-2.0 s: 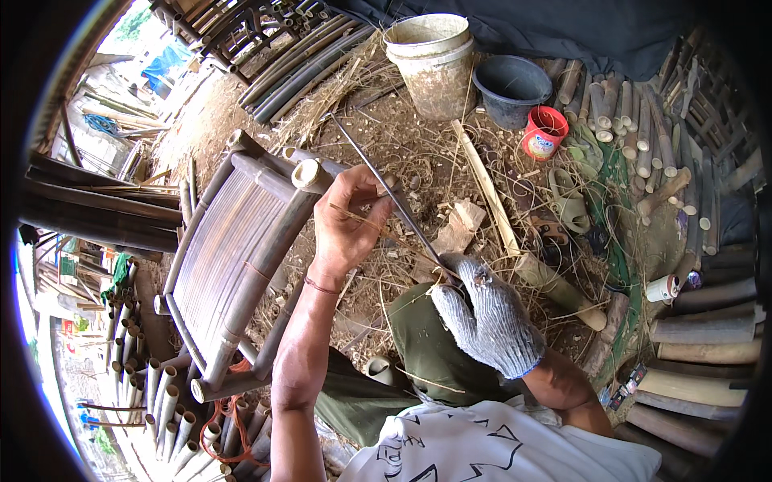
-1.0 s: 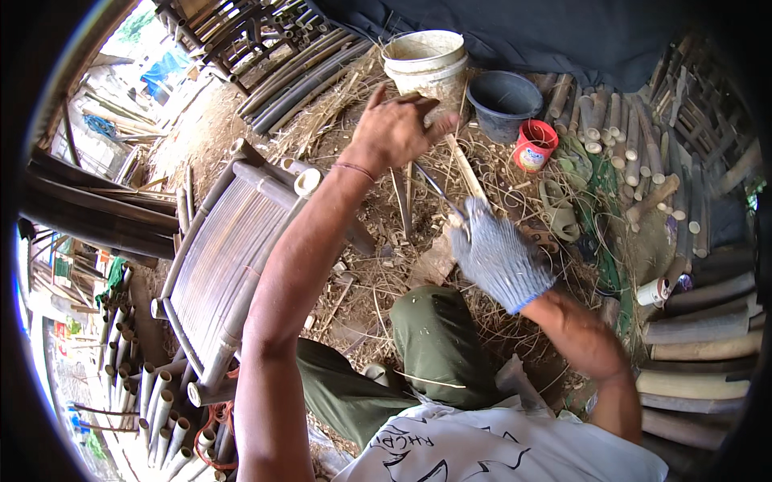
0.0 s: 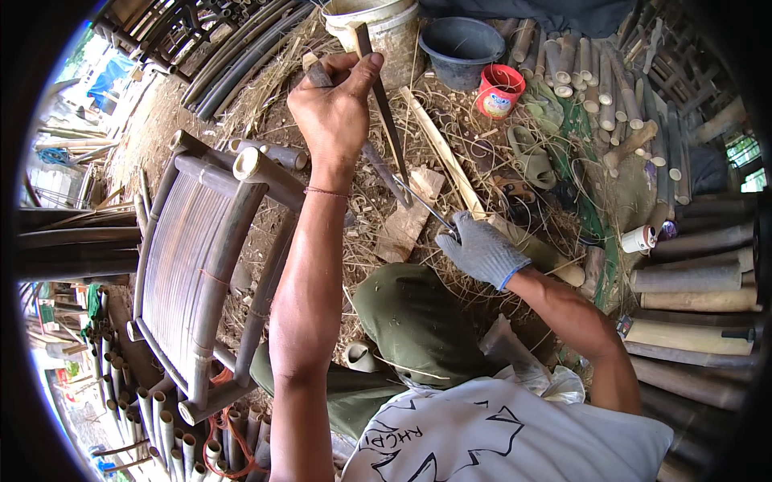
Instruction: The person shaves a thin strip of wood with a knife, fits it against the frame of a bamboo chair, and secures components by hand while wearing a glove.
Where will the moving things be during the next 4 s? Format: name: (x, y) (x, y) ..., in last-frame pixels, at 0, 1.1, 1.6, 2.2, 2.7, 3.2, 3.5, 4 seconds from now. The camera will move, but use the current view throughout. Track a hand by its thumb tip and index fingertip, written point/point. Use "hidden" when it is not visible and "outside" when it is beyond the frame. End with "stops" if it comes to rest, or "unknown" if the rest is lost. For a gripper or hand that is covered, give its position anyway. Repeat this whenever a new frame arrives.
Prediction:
long machete knife: (425, 205) (420, 223) (399, 203) (415, 220) (474, 216) (507, 247) (418, 213) (408, 212)
thin bamboo strip: (365, 149) (333, 226) (337, 235) (329, 239) (338, 148) (314, 275) stops
thin bamboo strip: (385, 111) (517, 223) stops
left hand: (374, 57)/(363, 62) (221, 243)/(267, 230) (222, 235)/(266, 233) (193, 246)/(244, 236) (333, 128)/(318, 119) (338, 251)/(343, 260) (349, 251)/(357, 249) (346, 242)/(360, 242)
right hand: (441, 239)/(459, 233) (441, 244)/(446, 241) (430, 231)/(431, 227) (440, 238)/(451, 241) (490, 256)/(494, 254) (505, 301)/(514, 292) (445, 243)/(448, 234) (435, 236)/(445, 239)

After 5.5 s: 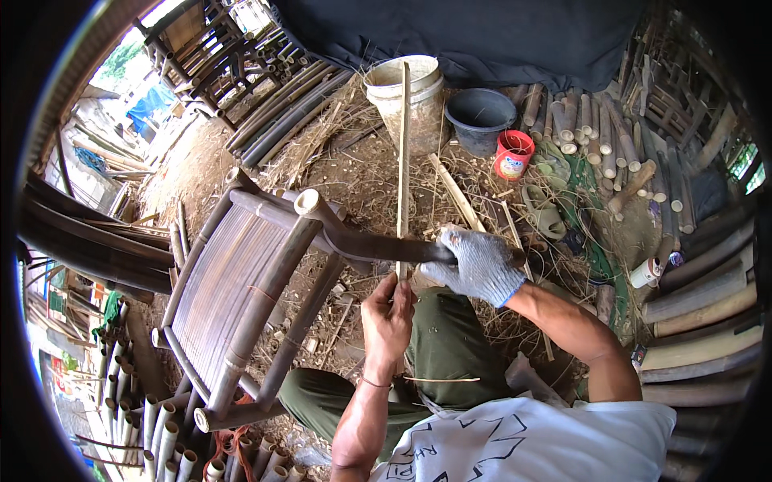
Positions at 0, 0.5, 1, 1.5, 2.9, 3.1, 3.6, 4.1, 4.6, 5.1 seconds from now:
long machete knife: (388, 248) (459, 128) (392, 204) (495, 86) hidden (454, 108) (403, 229) (444, 149) (402, 164) (457, 108)
thin bamboo strip: (403, 205) (432, 257) (409, 222) (407, 259) (413, 257) (389, 253) (394, 235) (419, 262) (321, 266) (415, 233)
left hand: (405, 278)/(414, 289) (409, 395)/(413, 387) (409, 295)/(424, 298) (386, 385)/(403, 383) (397, 394)/(405, 378) (387, 373)/(398, 376) (402, 300)/(400, 287) (392, 383)/(391, 370) (340, 247)/(334, 245) (404, 316)/(374, 285)
right hand: (427, 266)/(450, 251) (479, 153)/(500, 167) (431, 237)/(458, 238) (514, 125)/(519, 149) (459, 182)/(482, 191) (485, 146)/(496, 172) (437, 239)/(465, 236) (473, 182)/(491, 190) (414, 222)/(421, 235) (437, 159)/(440, 167)

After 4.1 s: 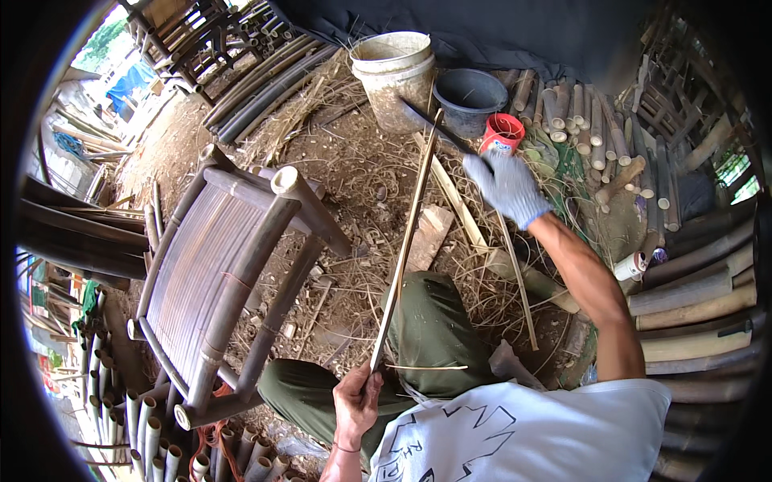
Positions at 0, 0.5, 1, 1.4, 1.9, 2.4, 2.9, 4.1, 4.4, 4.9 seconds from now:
long machete knife: (437, 128) (393, 142) (456, 85) (374, 230) (444, 128) (499, 82) (384, 249) (456, 140) (394, 236) (503, 92)
thin bamboo strip: (405, 247) (301, 252) (404, 217) (374, 218) (413, 246) (404, 243) (387, 216) (391, 252) (412, 259) (386, 290)
left hand: (376, 375)/(375, 361) (322, 231)/(315, 229) (391, 307)/(359, 274) (379, 270)/(380, 259) (392, 353)/(390, 335) (375, 366)/(374, 350) (384, 270)/(394, 256) (374, 331)/(389, 309) (394, 295)/(412, 267) (369, 373)/(393, 347)
right hand: (467, 165)/(484, 174) (404, 206)/(411, 220) (431, 138)/(434, 147) (418, 251)/(447, 236) (464, 167)/(489, 180) (517, 121)/(521, 145) (423, 271)/(450, 248) (489, 180)/(496, 186) (434, 260)/(464, 239) (529, 149)/(524, 166)

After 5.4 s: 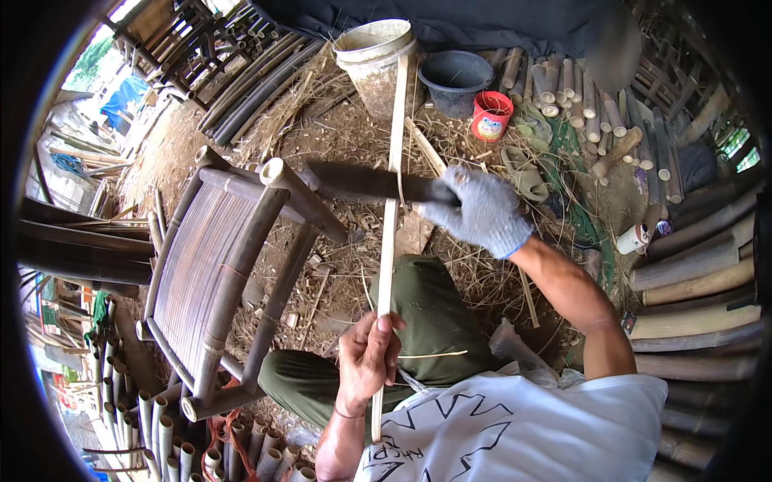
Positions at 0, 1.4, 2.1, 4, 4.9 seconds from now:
long machete knife: (376, 184) (432, 207) stops
thin bamboo strip: (387, 251) (174, 241) (181, 262) (186, 252) hidden
left hand: (382, 316)/(403, 327) (153, 262)/(154, 271) (173, 279)/(167, 291) (181, 261)/(174, 265) (160, 288)/(160, 286)
right hand: (419, 212)/(449, 196) (467, 185)/(475, 167) (184, 240)/(176, 226) (189, 223)/(194, 211) (309, 87)/(318, 74)

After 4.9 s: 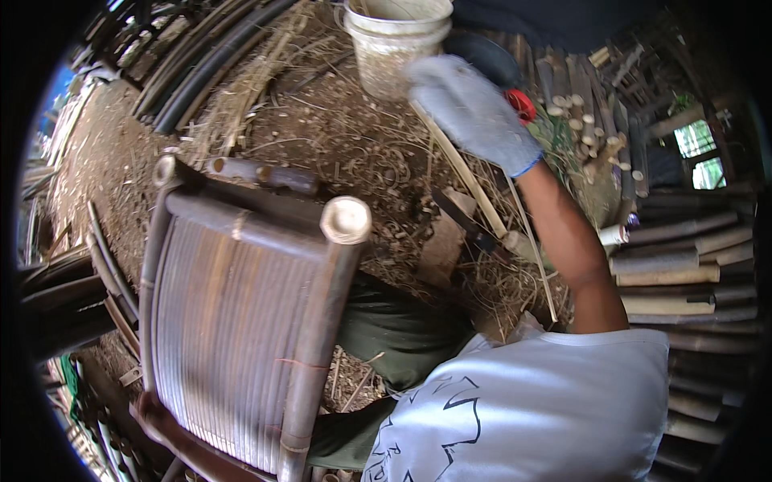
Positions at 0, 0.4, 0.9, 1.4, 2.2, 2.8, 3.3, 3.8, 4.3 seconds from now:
long machete knife: (456, 213) (460, 219) (381, 71) (185, 171) (147, 327) (170, 369) (372, 29) (527, 218) (531, 236)
thin bamboo strip: hidden hidden (170, 304) (178, 312) (174, 339) (174, 339) hidden hidden hidden
thin bamboo strip: (534, 247) (534, 247) (534, 247) (534, 247) (534, 247) (534, 247) (534, 247) (534, 247) (582, 203)
left hand: (151, 372)/(146, 365) (170, 412)/(161, 410) (169, 316)/(154, 321) (174, 330)/(161, 328) (188, 353)/(206, 376) (243, 341)/(246, 343) (204, 338)/(176, 329) (386, 363)/(376, 356) (522, 305)/(536, 286)
right hand: (415, 101)/(411, 73) (485, 251)/(492, 243) (454, 111)/(441, 89) (159, 136)/(158, 114) (102, 332)/(100, 304) (145, 381)/(139, 364) (441, 97)/(457, 69) (524, 244)/(535, 244) (528, 264)/(532, 267)

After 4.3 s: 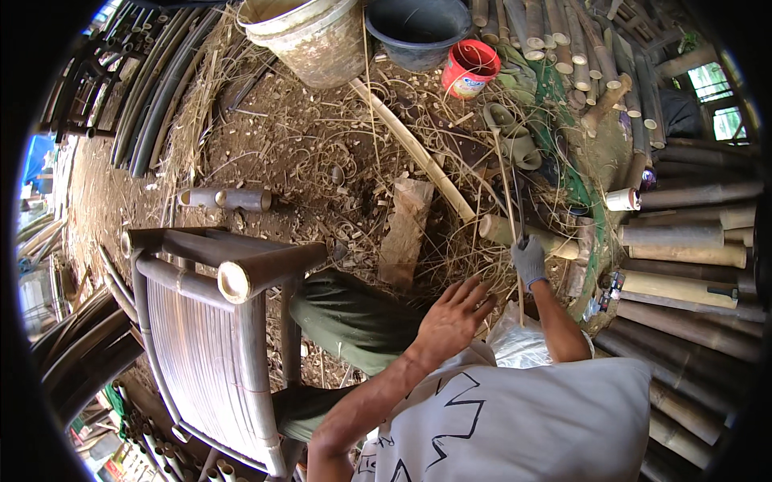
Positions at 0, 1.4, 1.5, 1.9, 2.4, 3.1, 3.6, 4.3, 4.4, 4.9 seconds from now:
long machete knife: (520, 207) (417, 224) (412, 227) (405, 217) (393, 209) (446, 230) (439, 207) (390, 220) (414, 219) (412, 189)
thin bamboo strip: (511, 223) (340, 273) (334, 277) (337, 274) (329, 281) (292, 180) (306, 252) (328, 302) (329, 299) (326, 309)
left hand: (477, 316)/(495, 294) (247, 380)/(301, 309) (246, 389)/(298, 310) (246, 381)/(297, 314) (240, 380)/(284, 329) (324, 179)/(316, 170) (323, 226)/(339, 228) (358, 258)/(368, 265) (360, 260)/(368, 263) (357, 259)/(365, 259)
right hand: (515, 243)/(521, 245) (438, 245)/(443, 247) (434, 248)/(438, 246) (431, 236)/(439, 239) (426, 230)/(436, 236) (444, 239)/(450, 222) (452, 250)/(456, 239) (432, 245)/(434, 237) (439, 235)/(447, 237) (434, 226)/(441, 230)

